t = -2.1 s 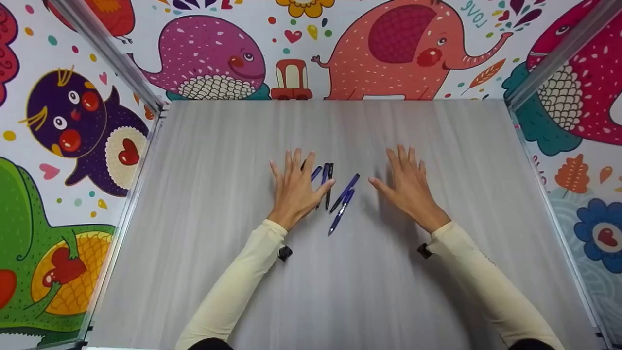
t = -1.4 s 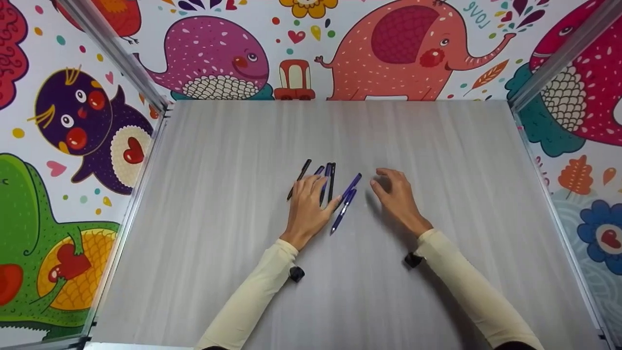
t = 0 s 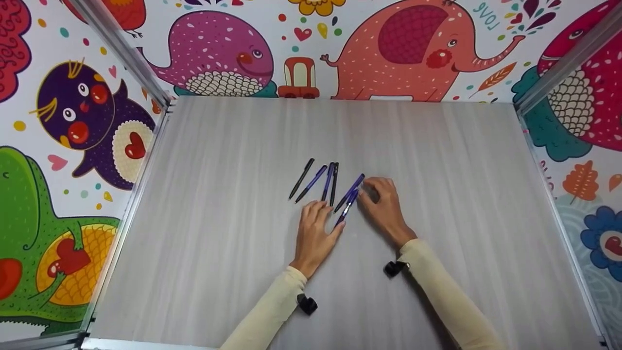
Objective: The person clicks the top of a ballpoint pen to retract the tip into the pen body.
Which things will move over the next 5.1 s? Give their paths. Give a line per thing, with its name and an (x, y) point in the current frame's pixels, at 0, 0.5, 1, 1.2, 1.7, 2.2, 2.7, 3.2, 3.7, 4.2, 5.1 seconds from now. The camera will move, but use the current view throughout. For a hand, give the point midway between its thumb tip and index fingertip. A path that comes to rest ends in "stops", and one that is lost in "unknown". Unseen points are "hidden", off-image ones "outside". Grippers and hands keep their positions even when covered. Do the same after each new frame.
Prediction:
blue pen with silver label: (345, 211) (345, 211) (345, 211) (346, 211) (345, 210) (354, 199) (368, 192) (369, 189) (368, 187) (368, 190) (366, 198)
left hand: (339, 220) (341, 224) (339, 227) (339, 227) (339, 227) (345, 215) (357, 211) (360, 210) (361, 207) (366, 211) (366, 214)
right hand: (361, 192) (356, 196) (354, 197) (355, 196) (356, 198) (367, 189) (379, 183) (375, 184) (374, 181) (371, 181) (365, 185)

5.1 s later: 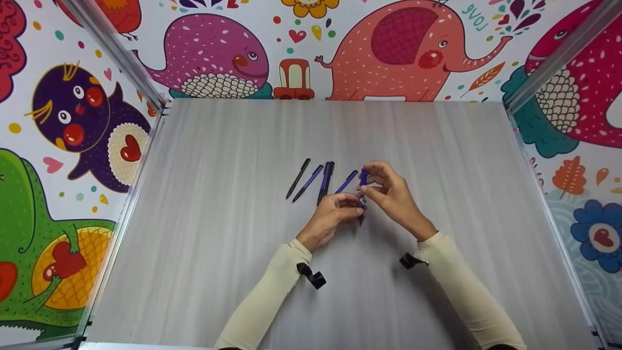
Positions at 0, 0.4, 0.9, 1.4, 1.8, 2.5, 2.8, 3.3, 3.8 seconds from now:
blue pen with silver label: (363, 195) (361, 197) (363, 187) (365, 191) (366, 191) (374, 195) (380, 196) (389, 203) (391, 213)
left hand: (362, 211) (362, 211) (357, 207) (353, 205) (353, 202) (359, 202) (366, 202) (373, 209) (375, 218)
right hand: (362, 183) (360, 183) (371, 179) (383, 185) (388, 192) (397, 200) (404, 202) (410, 207) (413, 219)

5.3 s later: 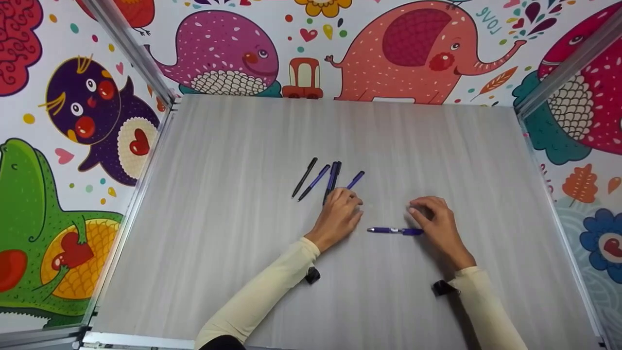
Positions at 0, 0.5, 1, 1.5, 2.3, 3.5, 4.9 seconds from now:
blue pen with black grip: (353, 183) (353, 183) (353, 183) (353, 183) (353, 183) (358, 178) (363, 190)
left hand: (362, 212) (349, 207) (343, 203) (341, 200) (340, 200) (349, 194) (364, 206)
right hand: (410, 212) (396, 197) (378, 187) (367, 180) (362, 181) (372, 170) (365, 176)

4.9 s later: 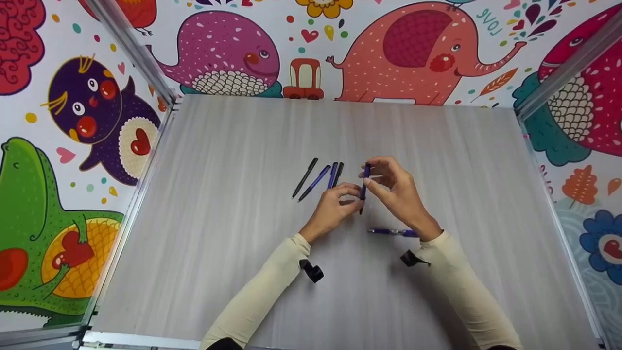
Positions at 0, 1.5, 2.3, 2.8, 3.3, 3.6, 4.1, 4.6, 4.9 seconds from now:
blue pen with black grip: (364, 189) (364, 195) (366, 196) (367, 191) (372, 192) (376, 192) (382, 197) (390, 205) (392, 208)
left hand: (364, 206) (363, 213) (364, 213) (363, 210) (361, 208) (363, 206) (369, 204) (374, 210) (376, 213)
right hand: (365, 176) (363, 185) (367, 186) (372, 180) (392, 181) (399, 185) (408, 201) (413, 211) (415, 215)

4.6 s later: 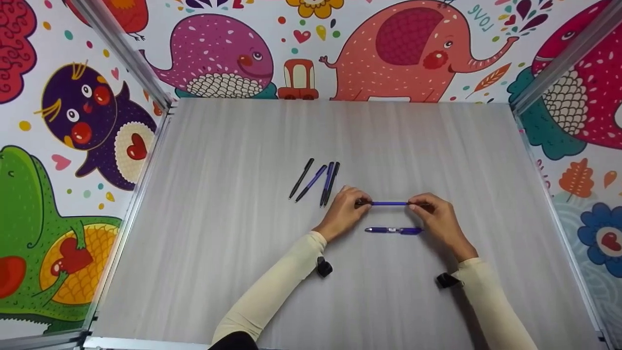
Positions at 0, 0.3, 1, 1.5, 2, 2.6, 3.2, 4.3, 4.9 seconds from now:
blue pen with black grip: (387, 203) (388, 205) (388, 210) (388, 208) (394, 207) (376, 214) stops
left hand: (371, 208) (373, 211) (374, 218) (374, 218) (373, 218) (364, 212) (338, 204) (330, 202) (329, 201)
right hand: (409, 209) (412, 213) (412, 219) (412, 219) (411, 219) (408, 213) (385, 199) (346, 176) (338, 171)

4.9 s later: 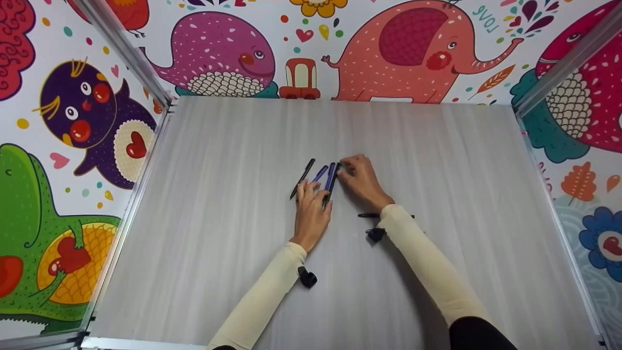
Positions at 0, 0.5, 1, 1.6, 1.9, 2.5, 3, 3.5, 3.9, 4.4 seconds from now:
black ballpoint pen: (331, 184) (332, 184) (337, 183) (347, 182) (356, 179) (364, 187) (366, 188) (363, 190) stops
left hand: (330, 202) (331, 202) (331, 202) (340, 201) (349, 202) (360, 208) stops
right hand: (339, 172) (338, 172) (345, 173) (359, 169) (364, 169) (369, 172) (371, 171) (365, 171) (360, 175) (359, 178)

